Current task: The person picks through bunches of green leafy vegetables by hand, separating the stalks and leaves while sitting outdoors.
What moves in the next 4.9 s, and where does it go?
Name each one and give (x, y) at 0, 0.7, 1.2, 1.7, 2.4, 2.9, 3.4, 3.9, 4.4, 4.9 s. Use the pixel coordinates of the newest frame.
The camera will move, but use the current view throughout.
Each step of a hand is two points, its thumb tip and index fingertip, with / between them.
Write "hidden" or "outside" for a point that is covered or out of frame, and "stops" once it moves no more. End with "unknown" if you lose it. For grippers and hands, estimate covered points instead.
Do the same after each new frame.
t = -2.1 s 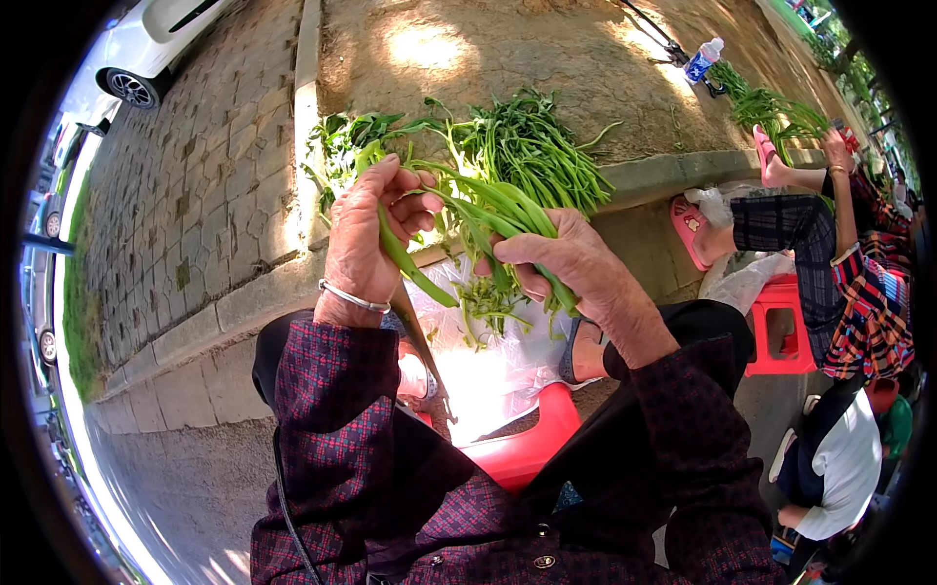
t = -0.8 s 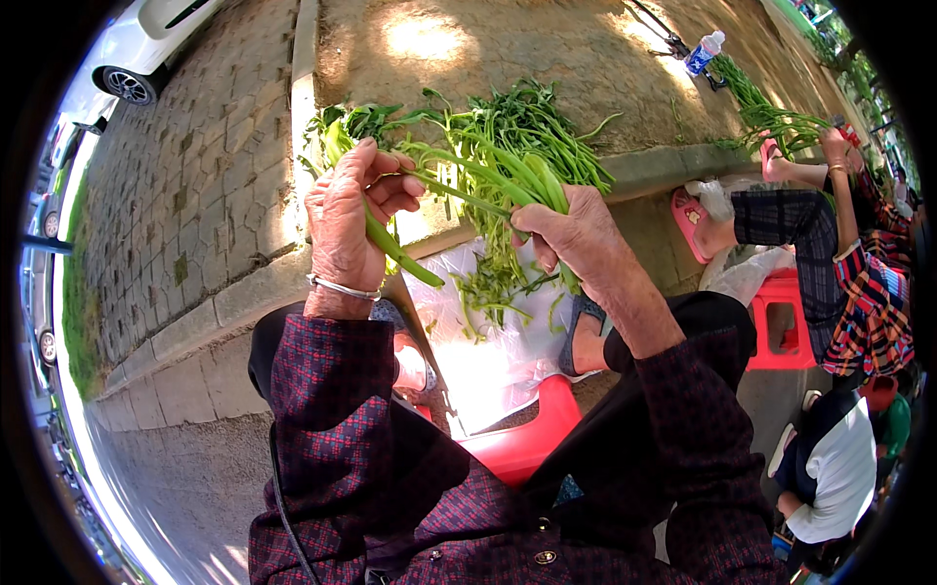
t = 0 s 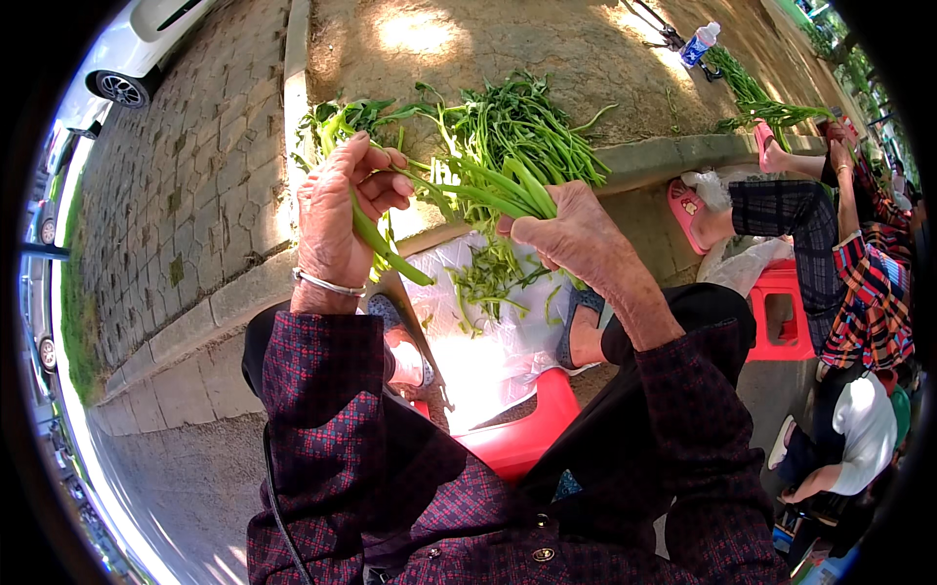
bunch of green leafy stalks: (512, 193) (511, 187) (510, 194) (510, 192) (526, 170) (517, 184) (519, 185) (515, 183) (531, 167) (523, 178)
thick green vegetable stalk: (369, 231) (394, 237) (389, 234) (388, 234) (382, 232) (397, 237) (405, 240) (403, 238) (386, 233) (419, 229)
left hand: (353, 136)/(375, 158) (393, 147)/(414, 170) (380, 147)/(401, 166) (379, 146)/(399, 165) (373, 142)/(395, 161) (400, 149)/(417, 173) (407, 151)/(424, 175) (403, 146)/(423, 170) (380, 141)/(396, 168) (448, 171)/(457, 206)
right hand: (514, 227)/(517, 231) (501, 218)/(499, 226) (496, 226)/(487, 224) (501, 223)/(497, 231) (522, 204)/(523, 219) (520, 219)/(521, 228) (506, 213)/(494, 211) (505, 216)/(498, 219) (525, 196)/(523, 209) (526, 212)/(527, 220)

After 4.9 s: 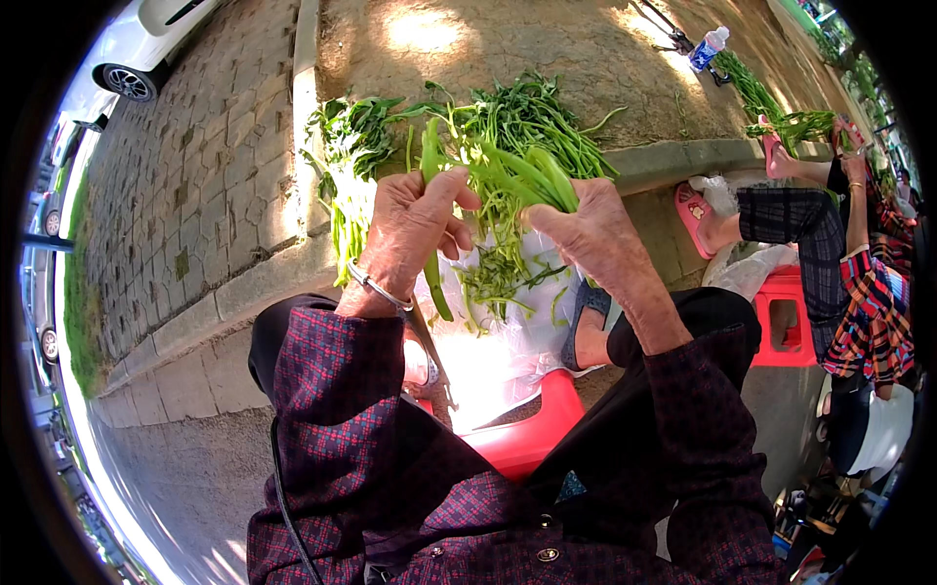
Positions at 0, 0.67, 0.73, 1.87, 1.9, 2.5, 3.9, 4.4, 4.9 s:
bunch of green leafy stalks: (536, 178) (552, 158) (551, 158) (503, 193) (503, 193) (517, 175) (490, 208) (470, 200) (500, 205)
thick green vegetable stalk: (430, 227) (445, 224) (446, 220) (474, 226) (475, 226) hidden hidden hidden hidden
left hand: (461, 169)/(469, 204) (483, 184)/(494, 217) (483, 192)/(492, 222) (459, 175)/(487, 176) (459, 175)/(488, 175) (443, 158)/(464, 174) (502, 187)/(523, 204) (485, 176)/(500, 193) (522, 203)/(539, 217)
right hand: (538, 212)/(539, 220) (540, 183)/(540, 201) (535, 181)/(536, 199) (492, 219)/(503, 231) (492, 216)/(502, 230) (520, 184)/(514, 211) (488, 216)/(483, 245) (526, 187)/(538, 232) (526, 179)/(523, 189)

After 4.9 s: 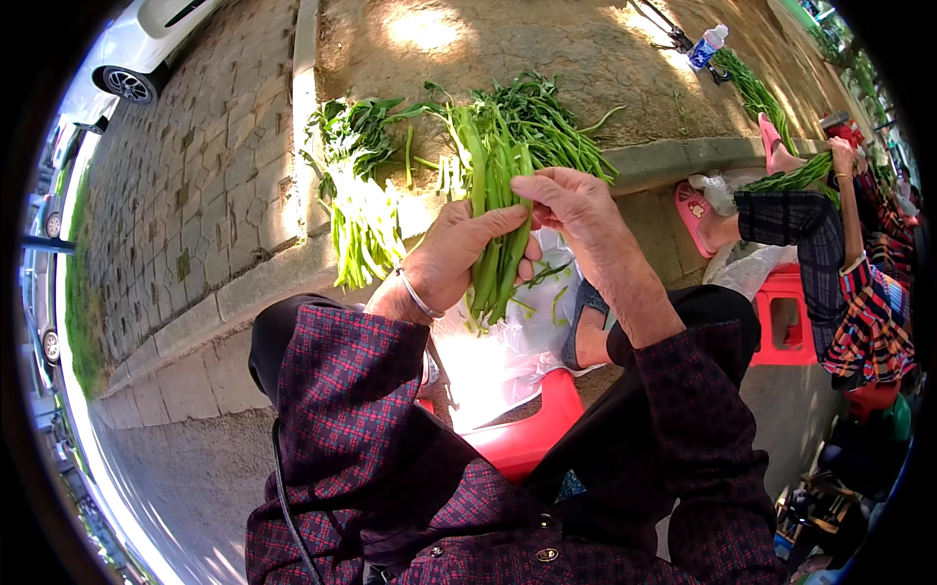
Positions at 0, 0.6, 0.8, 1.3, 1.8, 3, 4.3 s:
bunch of green leafy stalks: (498, 208) (507, 208) (503, 208) (405, 184) (349, 148) (325, 185) (347, 203)
left hand: (519, 206)/(536, 220) (526, 213)/(546, 223) (527, 215)/(546, 228) (407, 151)/(447, 164) (333, 112)/(365, 117) (332, 228)/(322, 242) (341, 225)/(339, 230)
right hand: (523, 182)/(520, 192) (530, 177)/(533, 192) (527, 177)/(530, 195) (536, 162)/(527, 181) (529, 172)/(521, 186) (500, 184)/(498, 194) (525, 154)/(519, 168)

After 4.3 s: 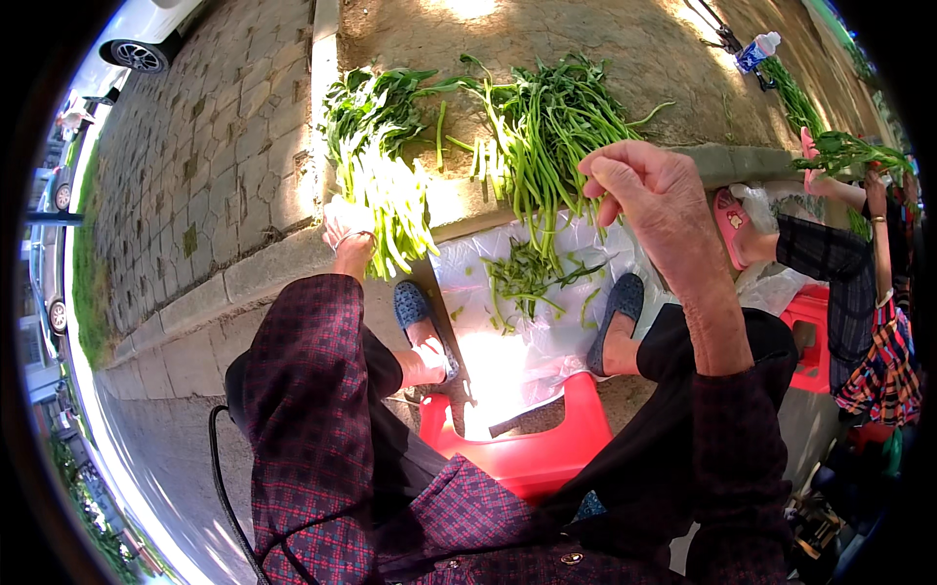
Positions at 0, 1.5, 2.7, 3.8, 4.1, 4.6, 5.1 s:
handful of green leafy stalks: hidden hidden (510, 165) (490, 158) (485, 156) (505, 173) (514, 169)
left hand: (358, 207)/(356, 211) (499, 185)/(488, 168) (471, 158)/(465, 167) (491, 180)/(487, 186) (492, 177)/(483, 180) (522, 197)/(518, 201) (519, 184)/(517, 187)
right hand: (597, 162)/(585, 174) (788, 156)/(748, 149) (764, 162)/(723, 167) (668, 165)/(646, 181) (583, 185)/(588, 192) (553, 204)/(558, 203) (532, 193)/(527, 190)

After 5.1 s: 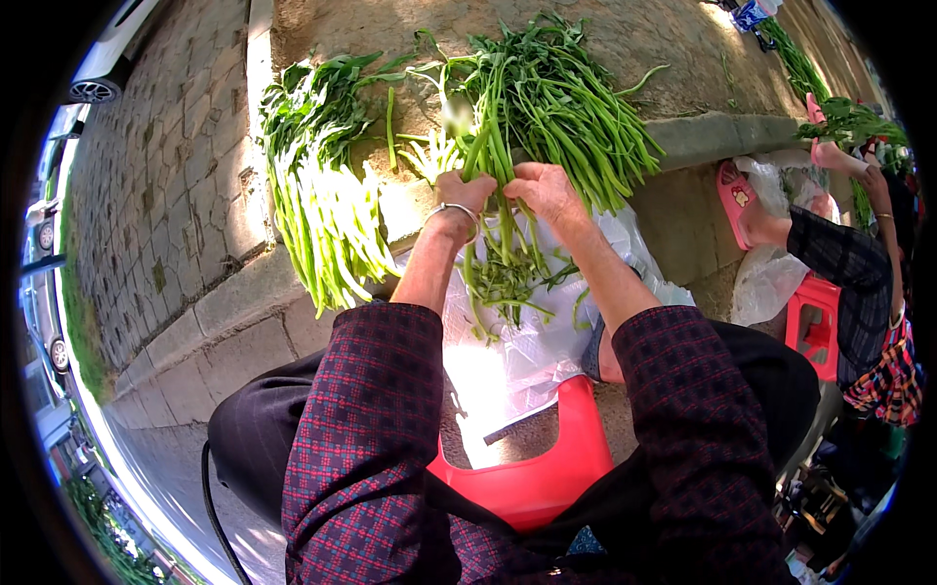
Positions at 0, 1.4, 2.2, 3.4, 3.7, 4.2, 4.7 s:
handful of green leafy stalks: (489, 158) (469, 109) outside (436, 275) (436, 271) (324, 242) (406, 274)
left hand: (496, 176)/(494, 180) (428, 107)/(440, 112) (352, 28)/(394, 36) (445, 233)/(452, 247) (456, 231)/(469, 244) (317, 198)/(322, 219) (406, 219)/(424, 233)
right hand: (511, 187)/(506, 183) (543, 106)/(532, 113) (672, 0)/(625, 9) (527, 345)/(514, 332) (515, 354)/(494, 296) (600, 259)/(578, 260) (587, 204)/(547, 236)

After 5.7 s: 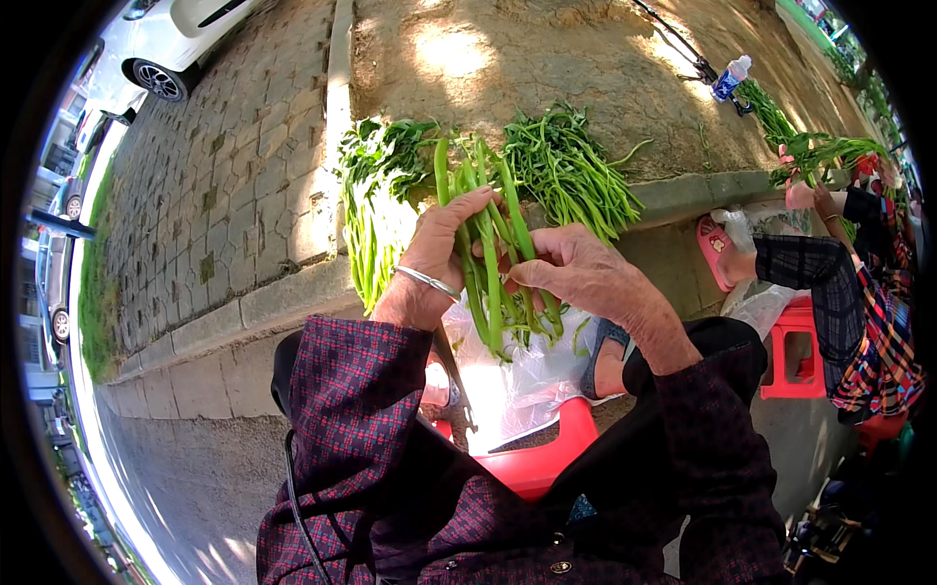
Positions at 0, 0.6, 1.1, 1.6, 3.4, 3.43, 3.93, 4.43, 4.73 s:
handful of green leafy stalks: (489, 241) (509, 237) (514, 235) (504, 229) (560, 203) (559, 203) (571, 199) (585, 202) (555, 212)
left hand: (480, 192)/(496, 200) (530, 231)/(528, 239) (532, 231)/(533, 240) (509, 212)/(519, 210) (528, 235)/(546, 231) (530, 237)/(549, 233) (511, 234)/(551, 233) (464, 204)/(488, 226) (510, 219)/(521, 228)
right hand: (517, 268)/(512, 278) (544, 209)/(533, 223) (540, 218)/(537, 238) (537, 221)/(530, 233) (587, 180)/(595, 198) (590, 179)/(597, 196) (601, 179)/(611, 206) (592, 175)/(596, 200) (564, 188)/(563, 211)

